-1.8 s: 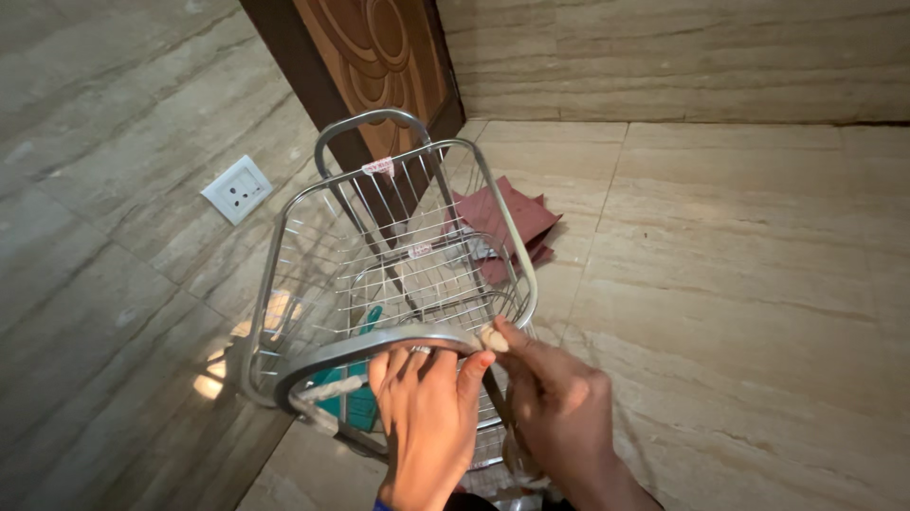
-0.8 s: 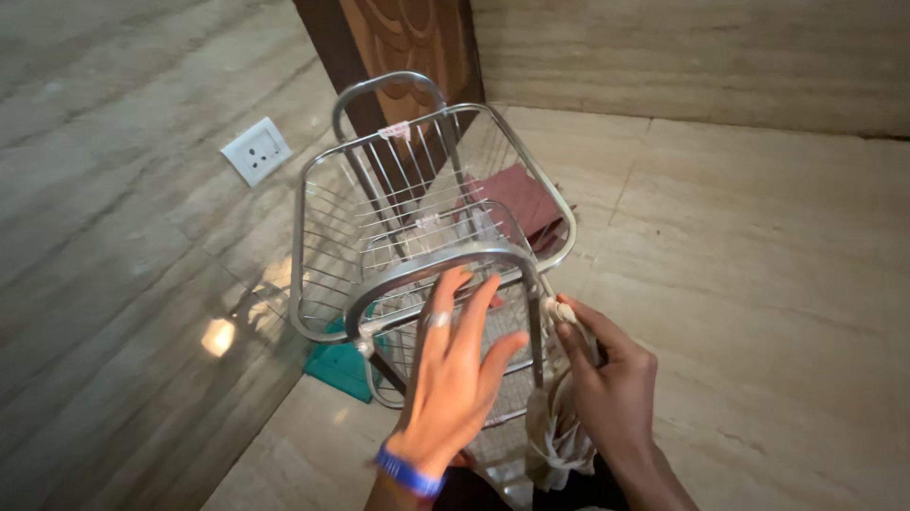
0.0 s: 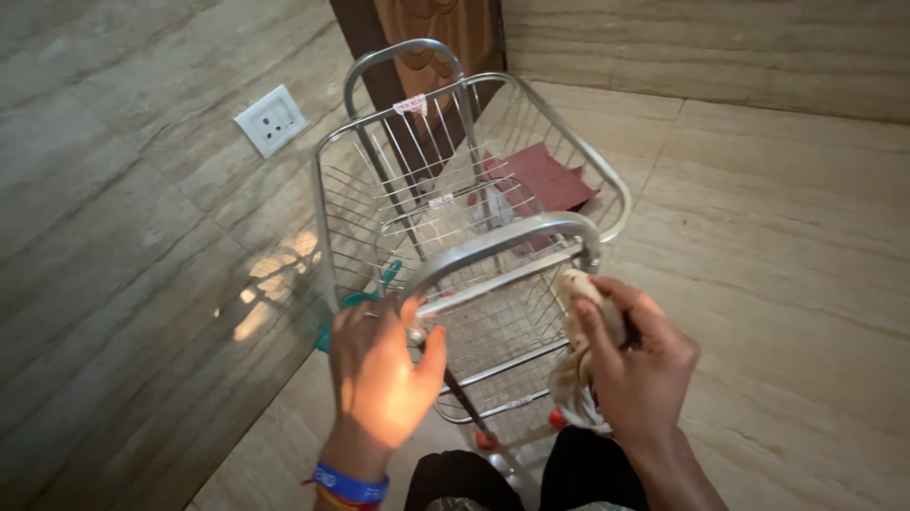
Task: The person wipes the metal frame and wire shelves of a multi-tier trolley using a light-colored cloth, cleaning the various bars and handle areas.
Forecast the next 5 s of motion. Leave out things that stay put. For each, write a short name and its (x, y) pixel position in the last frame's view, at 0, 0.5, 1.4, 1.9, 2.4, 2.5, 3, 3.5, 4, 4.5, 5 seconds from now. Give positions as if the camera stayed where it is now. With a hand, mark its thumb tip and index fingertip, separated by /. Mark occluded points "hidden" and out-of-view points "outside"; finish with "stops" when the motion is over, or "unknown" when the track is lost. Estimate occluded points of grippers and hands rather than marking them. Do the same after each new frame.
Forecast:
multi-tier steel wire trolley: (466, 248) (482, 248) (488, 251) (484, 253) (490, 250) (489, 250) (483, 248) (484, 247) (488, 252) stops
cream cleaning cloth: (574, 355) (547, 298) (516, 433) (561, 394) (519, 403) (545, 378) (507, 322) (506, 384) (515, 422) (511, 424) (492, 372)
left hand: (437, 325)/(419, 301) (490, 350)/(475, 339) (484, 349)/(453, 274) (492, 352)/(479, 319) (493, 350)/(475, 344) (495, 351)/(476, 342) (497, 348)/(480, 326) (487, 363)/(464, 274) (494, 363)/(484, 352) (491, 365)/(483, 356) (494, 372)/(488, 362)
right hand: (588, 299)/(602, 280) (553, 307)/(553, 283) (490, 347)/(489, 320) (580, 286)/(590, 272) (520, 336)/(521, 326) (565, 291)/(574, 292) (511, 330)/(511, 295) (517, 376)/(504, 348) (518, 356)/(493, 343) (521, 362)/(492, 343) (499, 366)/(487, 344)

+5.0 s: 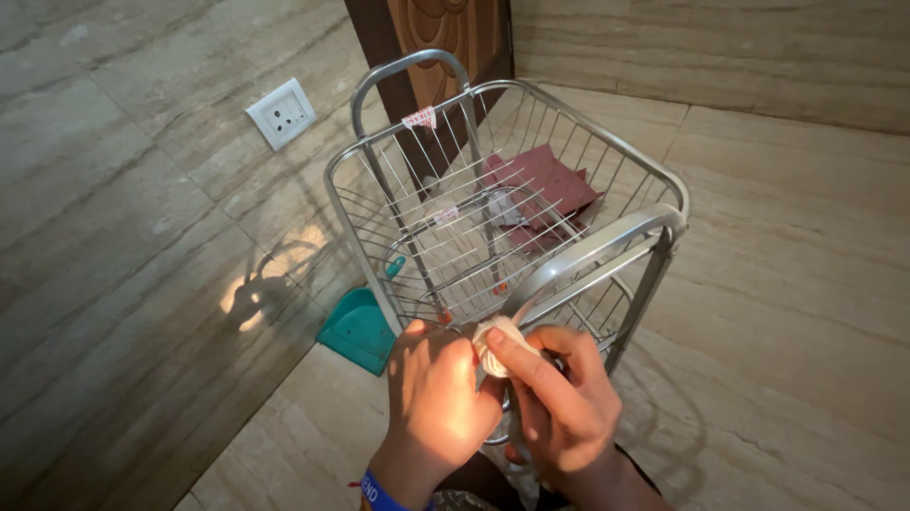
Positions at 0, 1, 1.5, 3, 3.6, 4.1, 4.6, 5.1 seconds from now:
multi-tier steel wire trolley: (496, 251) (495, 249) (500, 249) (500, 249) (498, 239) (493, 242) (491, 244) (498, 233)
cream cleaning cloth: (500, 363) (555, 387) (503, 360) (540, 399) (564, 383) (612, 240) (585, 370) (526, 290)
left hand: (501, 365)/(494, 354) (514, 372)/(486, 292) (502, 366)/(507, 343) (518, 369)/(501, 299) (509, 311)/(520, 277) (511, 312)/(518, 276) (508, 313)/(512, 278) (499, 309)/(507, 278)
right hand: (507, 357)/(497, 334) (561, 275)/(575, 254) (512, 381)/(504, 344) (540, 361)/(551, 336) (565, 269)/(578, 240) (601, 237)/(622, 227) (626, 219)/(641, 209) (538, 295)/(538, 256)

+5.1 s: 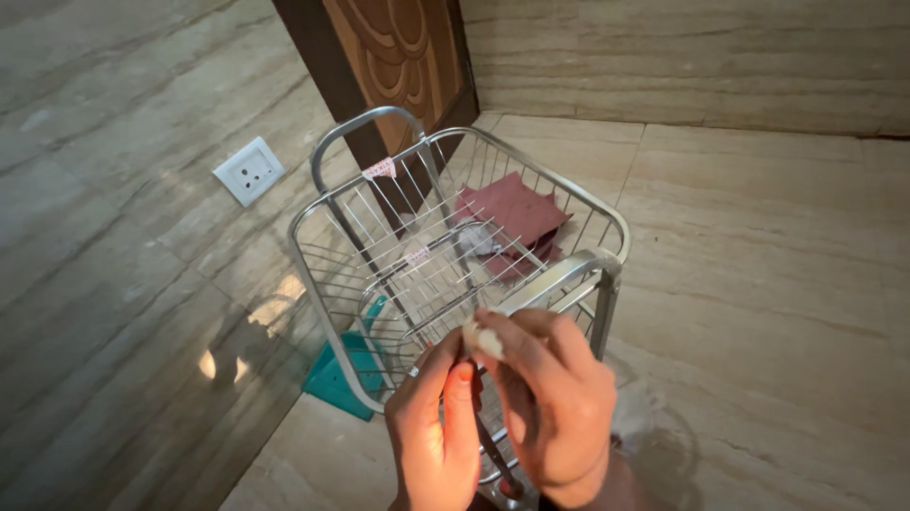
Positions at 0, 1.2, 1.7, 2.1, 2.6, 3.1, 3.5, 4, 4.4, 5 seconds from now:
multi-tier steel wire trolley: (456, 288) (454, 293) (462, 282) (455, 280) (446, 291) (441, 294) (447, 289) (466, 260) (476, 260) (490, 265)
cream cleaning cloth: (483, 343) (581, 410) (541, 428) (503, 326) (558, 276) (580, 436) (499, 290) (577, 368) (539, 268) (588, 314)
left hand: (464, 363)/(470, 330) (473, 340)/(474, 313) (464, 345)/(471, 323) (463, 341)/(463, 310) (461, 336)/(464, 321) (436, 330)/(445, 315) (473, 280)/(470, 310) (456, 278)/(459, 313) stops
right hand: (497, 346)/(491, 311) (558, 260)/(574, 234) (522, 296)/(533, 271) (501, 322)/(516, 294) (544, 288)/(552, 260) (554, 258)/(558, 235) (497, 304)/(501, 269) (584, 270)/(582, 266) (535, 274)/(544, 243) (584, 309)/(579, 299)

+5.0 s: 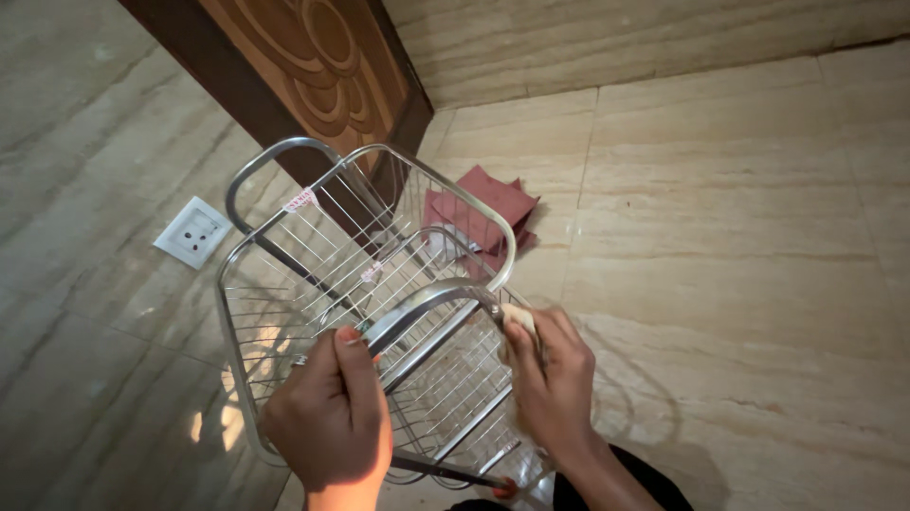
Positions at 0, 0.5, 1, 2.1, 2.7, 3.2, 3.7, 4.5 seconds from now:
multi-tier steel wire trolley: (390, 305) (399, 300) (388, 307) (391, 306) (384, 310) (368, 319) (387, 311) (382, 312)
cream cleaning cloth: (516, 326) (520, 328) (517, 318) (553, 349) (540, 362) (529, 391) (523, 361) (499, 285)
left hand: (344, 331)/(367, 358) (344, 331)/(366, 357) (348, 325)/(370, 364) (360, 322)/(380, 366) (364, 318)/(374, 360) (355, 369)/(257, 301) (433, 397)/(411, 416) (423, 393)/(407, 424)
right hand: (510, 323)/(505, 312) (510, 320)/(513, 305) (511, 312)/(510, 302) (527, 245)/(531, 235) (519, 254)/(526, 246) (517, 287)/(532, 268) (505, 270)/(520, 263) (499, 293)/(504, 272)

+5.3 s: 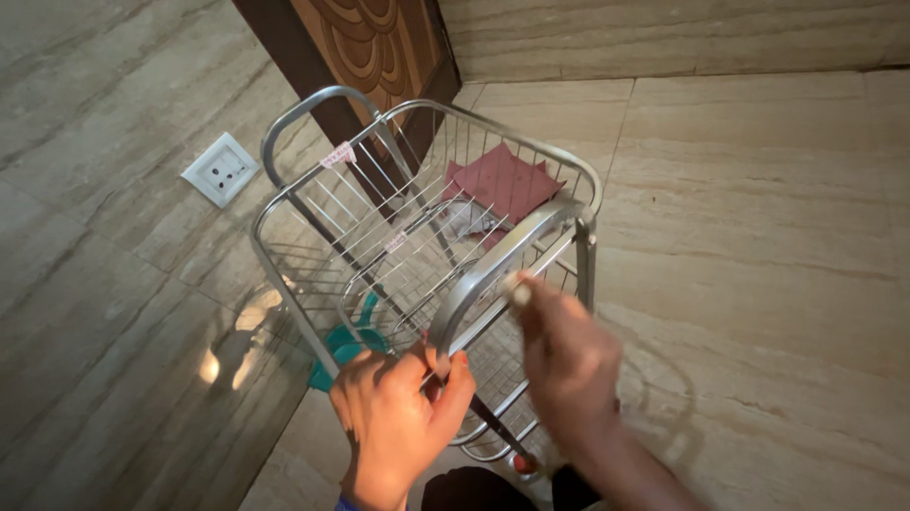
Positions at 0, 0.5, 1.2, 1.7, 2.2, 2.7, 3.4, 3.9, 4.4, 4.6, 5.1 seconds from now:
cream cleaning cloth: (518, 292) (568, 391) (562, 407) (488, 396) (486, 374) (530, 381) (520, 285) (548, 381) (521, 410) (561, 378) (491, 333)
left hand: (461, 351)/(444, 378) (467, 355)/(447, 378) (462, 361)/(451, 363) (435, 340)/(433, 339) (446, 338)/(438, 350) (462, 337)/(451, 357) (469, 328)/(446, 364) (467, 333)/(448, 356) (463, 338)/(449, 357) (466, 334)/(453, 355) (472, 337)/(455, 355)
right hand: (525, 302)/(525, 274) (571, 254)/(578, 227) (560, 260)/(562, 235) (472, 367)/(455, 346) (496, 381)/(481, 360) (525, 298)/(535, 287) (532, 300)/(523, 272) (544, 269)/(547, 242) (492, 320)/(499, 294) (548, 246)/(557, 228) (480, 336)/(491, 307)

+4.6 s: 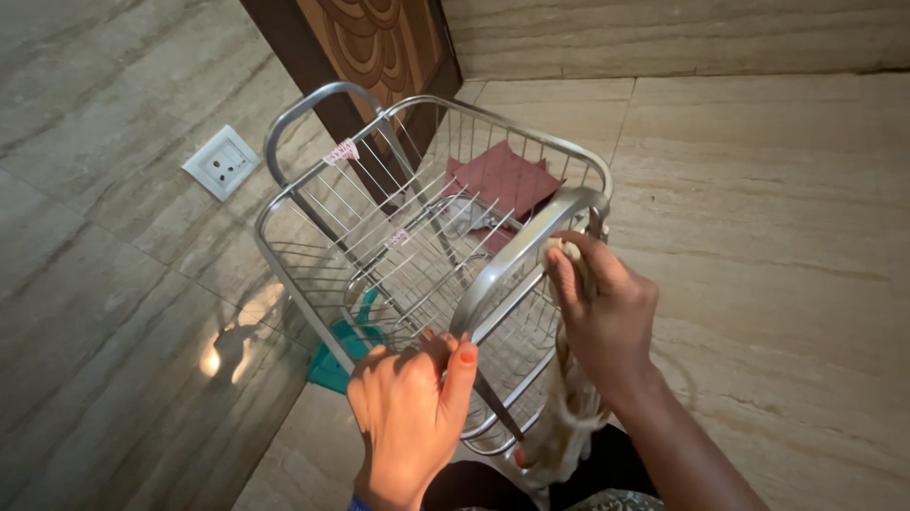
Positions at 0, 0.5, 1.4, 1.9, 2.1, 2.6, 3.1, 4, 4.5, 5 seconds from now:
cream cleaning cloth: (566, 386) (497, 340) (541, 420) (510, 337) (541, 391) (491, 305) (528, 257) (532, 258) (617, 343) (487, 345)
left hand: (473, 341)/(458, 362) (479, 344)/(460, 362) (494, 330)/(474, 352) (497, 331)/(474, 353) (493, 333)/(476, 333) (492, 345)/(470, 352) (505, 348)/(473, 361) (514, 358)/(489, 356) (511, 353)/(492, 358) (514, 359)/(503, 369)
right hand: (554, 254)/(564, 236) (486, 343)/(497, 314) (518, 307)/(527, 282) (497, 338)/(499, 308) (530, 327)/(516, 304) (503, 322)/(503, 299) (530, 267)/(532, 242) (529, 262)/(535, 241) (626, 172)/(634, 164) (491, 355)/(490, 326)

